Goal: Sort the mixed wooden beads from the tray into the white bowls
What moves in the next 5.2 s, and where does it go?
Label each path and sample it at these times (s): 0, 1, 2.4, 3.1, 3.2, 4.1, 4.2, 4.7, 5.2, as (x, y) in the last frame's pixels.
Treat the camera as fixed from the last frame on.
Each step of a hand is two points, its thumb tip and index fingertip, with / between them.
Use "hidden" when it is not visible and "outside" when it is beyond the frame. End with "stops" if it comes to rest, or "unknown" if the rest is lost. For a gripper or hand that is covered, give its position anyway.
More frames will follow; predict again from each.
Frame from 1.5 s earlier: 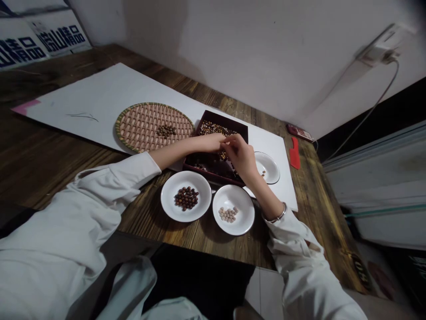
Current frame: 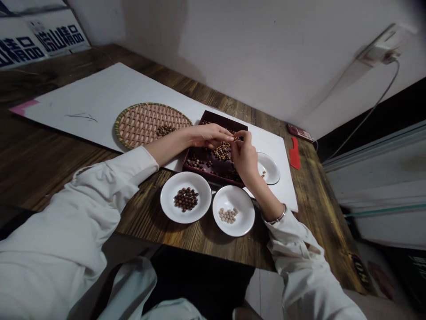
left hand: (235, 141)/(232, 142) (227, 138)/(227, 137) (201, 124)/(201, 124) (202, 125)/(203, 126) stops
right hand: (233, 141)/(233, 135) (223, 155)/(225, 146) (221, 156)/(224, 152) stops

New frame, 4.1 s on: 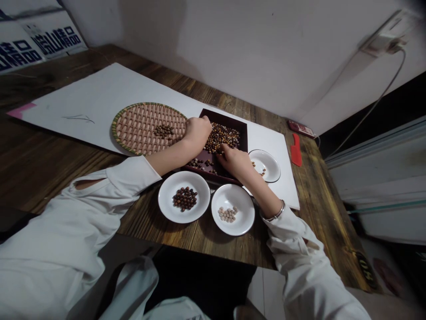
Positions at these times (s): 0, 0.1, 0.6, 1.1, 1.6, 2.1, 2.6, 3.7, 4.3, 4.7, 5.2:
left hand: (201, 124)/(203, 127) (201, 124)/(203, 127) (201, 124)/(203, 126) (201, 124)/(203, 126) (206, 134)/(206, 139) (217, 148)/(219, 147) (217, 149)/(219, 146) (218, 152)/(220, 151) (219, 148)/(220, 148) (221, 144)/(224, 144) (229, 146)/(231, 147)

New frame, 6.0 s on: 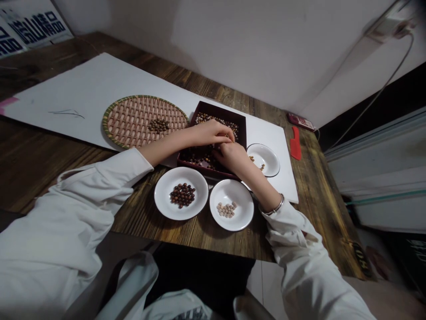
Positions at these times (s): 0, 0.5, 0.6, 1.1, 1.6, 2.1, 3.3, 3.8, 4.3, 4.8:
left hand: (229, 141)/(234, 143) (229, 140)/(232, 142) (230, 140)/(232, 141) (230, 138)/(232, 139) (231, 135)/(232, 137) (225, 122)/(224, 124) (225, 128)/(227, 129) (223, 127)/(227, 127) (225, 129)/(226, 131) (225, 131)/(226, 132)
right hand: (215, 151)/(219, 148) (214, 150)/(219, 148) (214, 149)/(218, 148) (214, 149)/(216, 146) (215, 150)/(217, 142) (217, 147)/(219, 138) (222, 141)/(226, 127) (223, 139)/(229, 122) (225, 135)/(239, 111) (225, 137)/(237, 113)

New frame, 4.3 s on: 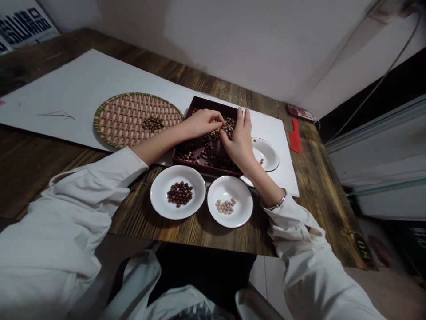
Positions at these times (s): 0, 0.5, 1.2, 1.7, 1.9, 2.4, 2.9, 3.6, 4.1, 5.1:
left hand: (221, 124)/(223, 126) (222, 127)/(223, 128) (222, 128)/(223, 129) (222, 130)/(223, 131) (221, 132)/(221, 134) (221, 133)/(222, 136) (222, 134)/(213, 140) (226, 135)/(212, 144) (216, 142)/(218, 138) (226, 126)/(218, 132)
right hand: (222, 130)/(235, 105) (222, 132)/(233, 107) (220, 132)/(229, 108) (219, 134)/(221, 117) (219, 134)/(218, 124) (218, 135)/(220, 126) (217, 137)/(218, 130) (218, 135)/(219, 136) (223, 138)/(220, 134) (215, 132)/(218, 132)

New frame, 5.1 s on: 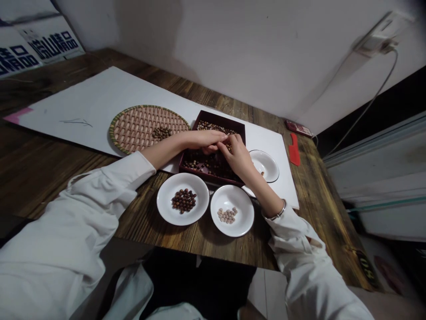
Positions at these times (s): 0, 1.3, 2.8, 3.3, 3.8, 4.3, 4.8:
left hand: (230, 138)/(222, 143) (222, 144)/(223, 145) (220, 145)/(219, 142) (221, 142)/(223, 140) (222, 141)/(225, 141) (213, 140)/(225, 132) (218, 137)/(224, 127)
right hand: (219, 143)/(222, 143) (224, 149)/(221, 145) (222, 144)/(220, 141) (227, 150)/(221, 141) (226, 145)/(225, 135) stops

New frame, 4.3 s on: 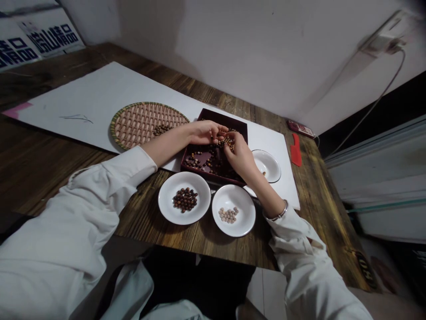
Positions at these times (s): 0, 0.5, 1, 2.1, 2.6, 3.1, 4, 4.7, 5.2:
small brown wooden bead: hidden (220, 130) (220, 126) (221, 121) (221, 117) (230, 127) (230, 129) (216, 160) (214, 172)
left hand: (215, 139)/(228, 131) (220, 136)/(227, 126) (218, 130)/(224, 123) (220, 121)/(227, 123) (223, 115)/(219, 122) (227, 126)/(231, 128) (232, 129)/(223, 134) (227, 147)/(222, 147) (215, 162)/(221, 157)
right hand: (226, 145)/(224, 136) (226, 146)/(224, 135) (224, 147)/(223, 138) (223, 147)/(222, 140) (223, 147)/(220, 143) stops

